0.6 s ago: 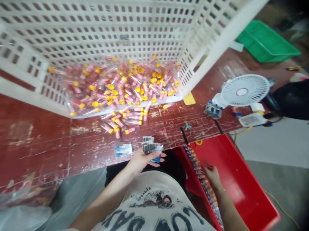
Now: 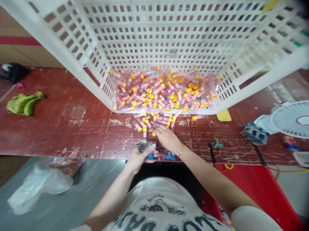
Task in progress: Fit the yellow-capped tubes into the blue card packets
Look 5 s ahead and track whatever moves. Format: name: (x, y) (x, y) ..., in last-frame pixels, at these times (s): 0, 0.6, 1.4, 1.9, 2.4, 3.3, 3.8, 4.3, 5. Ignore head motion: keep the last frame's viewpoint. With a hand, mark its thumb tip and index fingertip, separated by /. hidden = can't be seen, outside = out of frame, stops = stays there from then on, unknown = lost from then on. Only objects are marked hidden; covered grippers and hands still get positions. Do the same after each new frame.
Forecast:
stack of blue card packets: (146, 150) (158, 147) (166, 142) (167, 143) (180, 150) (173, 151) (177, 151) stops
yellow-capped tube: (156, 133) (172, 134) (179, 145) (181, 146) (236, 197) hidden hidden hidden hidden
yellow-capped tube: (197, 117) (197, 117) (197, 117) (197, 117) (197, 117) (198, 119) (199, 136) (194, 138) (184, 148)
left hand: (156, 147)/(156, 149) (170, 151)/(166, 147) (178, 146)/(177, 144) (180, 149)/(179, 145) (188, 153)/(187, 152) (183, 150)/(182, 150) (187, 153)/(185, 149) (187, 153)/(185, 152) (189, 149)/(188, 146)
right hand: (159, 135)/(153, 134) (173, 139)/(178, 132) (170, 157)/(180, 138) (175, 152)/(180, 142) (245, 192)/(247, 200) (199, 122)/(194, 116) (202, 140)/(209, 134) (198, 145)/(202, 138) (184, 158)/(187, 142)

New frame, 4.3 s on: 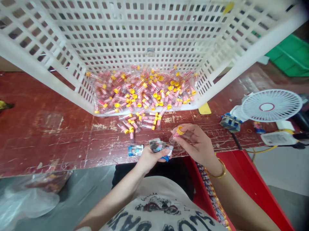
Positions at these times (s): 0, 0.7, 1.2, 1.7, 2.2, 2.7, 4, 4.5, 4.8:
stack of blue card packets: (161, 150) (161, 148) (164, 146) (167, 149) (168, 176) (162, 157) (156, 153) (162, 148) (162, 146)
yellow-capped tube: (177, 134) (169, 145) (174, 148) (183, 148) hidden hidden hidden hidden hidden
yellow-capped tube: (148, 126) (148, 126) (148, 126) (148, 126) (148, 126) (148, 126) (165, 140) (167, 149) (168, 148)
left hand: (171, 150)/(170, 149) (172, 145)/(172, 142) (176, 148)/(175, 148) (175, 148)/(177, 148) (174, 180)/(177, 181) (170, 159)/(169, 158) (165, 147)/(166, 148) (169, 140)/(171, 141) (169, 140)/(172, 141)
right hand: (178, 140)/(182, 133) (168, 155)/(170, 139) (167, 160)/(174, 141) (192, 149)/(193, 149) unknown

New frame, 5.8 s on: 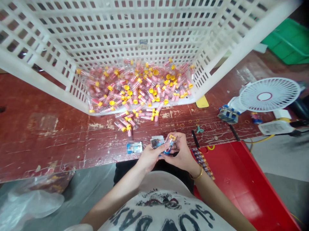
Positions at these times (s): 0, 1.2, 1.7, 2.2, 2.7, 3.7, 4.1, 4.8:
stack of blue card packets: (160, 144) (170, 156) (164, 152) (153, 148) (152, 144) (158, 144) (159, 143) (168, 147)
yellow-capped tube: (156, 117) (156, 117) (156, 117) (163, 121) (166, 129) (166, 141) (167, 141) (218, 187)
left hand: (170, 144)/(171, 143) (178, 156)/(179, 154) (172, 151)/(171, 152) (161, 146)/(160, 146) (161, 146)/(159, 143) (168, 145)/(169, 143) (170, 146)/(170, 143) (177, 149)/(177, 145)

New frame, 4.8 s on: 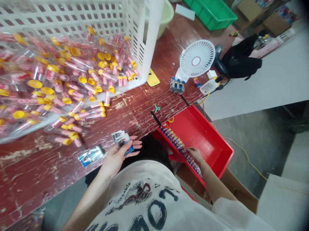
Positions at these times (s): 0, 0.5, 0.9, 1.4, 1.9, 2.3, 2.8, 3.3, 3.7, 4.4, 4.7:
stack of blue card packets: (125, 143) (126, 150) (95, 158) (101, 151) (102, 150) (104, 140) (106, 140) (123, 140) (137, 152) (125, 150) (99, 156)
yellow-capped tube: (98, 116) (98, 116) (100, 117) (120, 123) (113, 136) (124, 135) (127, 137) (187, 130) (187, 151) hidden hidden
left hand: (133, 141)/(135, 136) (133, 146)/(135, 143) (104, 151)/(110, 150) (112, 147)/(114, 145) (110, 143)/(116, 141) (113, 138)/(120, 137) (117, 143)/(121, 139) (134, 141)/(138, 143) (142, 151)/(146, 148) (131, 147)/(134, 145) (107, 149)/(112, 148)
right hand: (187, 144)/(187, 147) (176, 132)/(176, 128) (98, 125)/(91, 122) (112, 126)/(116, 119) (103, 138)/(108, 132) (113, 155)/(114, 130) (113, 157)/(117, 133) (191, 128)/(191, 130) (188, 148)/(187, 149) (173, 131)/(171, 129) (104, 124)/(96, 120)

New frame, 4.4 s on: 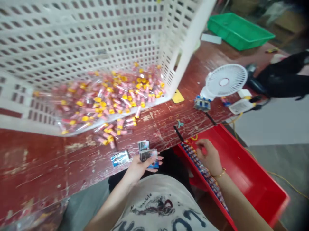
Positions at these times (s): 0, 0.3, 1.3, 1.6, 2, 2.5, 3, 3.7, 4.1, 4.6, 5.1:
stack of blue card packets: (149, 158) (128, 158) (133, 157) (132, 158) (136, 152) (137, 154) (139, 153) (145, 155) (157, 157) (152, 159) (118, 165)
yellow-capped tube: (131, 124) (132, 124) (143, 142) (145, 143) (146, 151) (152, 150) (153, 150) (158, 152) (223, 183) hidden hidden
left hand: (156, 156)/(157, 154) (136, 153)/(138, 153) (143, 158)/(139, 158) (141, 156)/(142, 155) (143, 147)/(147, 146) (147, 152)/(150, 151) (148, 151)/(150, 151) (153, 152)/(156, 151) (162, 157)/(165, 152) (159, 159)/(160, 155) (126, 159)/(131, 157)
right hand: (196, 149)/(194, 146) (134, 131)/(129, 128) (137, 140)/(140, 140) (140, 138)/(142, 137) (139, 170)/(142, 144) (144, 163)/(149, 144) (144, 163)/(149, 145) (165, 148)/(166, 146) (226, 172)/(226, 175) (216, 168)/(216, 164) (125, 139)/(121, 137)

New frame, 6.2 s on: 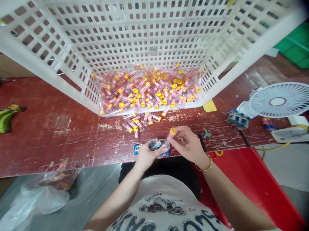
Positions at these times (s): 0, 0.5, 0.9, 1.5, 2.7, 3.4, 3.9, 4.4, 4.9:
stack of blue card packets: (156, 146) (161, 143) (164, 144) (180, 153) (147, 148) (156, 146) (163, 146) (166, 145) (166, 145)
yellow-capped tube: (170, 135) (170, 145) (175, 145) (260, 214) hidden hidden hidden hidden hidden
yellow-capped tube: (156, 117) (156, 117) (156, 117) (156, 117) (163, 120) (173, 134) (171, 144) (177, 145) (178, 146)
left hand: (169, 150)/(164, 147) (171, 142)/(173, 141) (175, 150)/(174, 145) (188, 153)/(186, 151) (160, 146)/(158, 146) (168, 149)/(164, 145) (172, 141)/(174, 141) (179, 147)/(177, 144) (179, 147)/(178, 144)
right hand: (171, 139)/(174, 133) (163, 158)/(171, 140) (166, 158)/(175, 141) (268, 194)/(268, 202) (164, 122)/(162, 120) (175, 132)/(177, 132) (169, 156)/(171, 139) (169, 156)/(178, 137) (170, 155)/(179, 140)

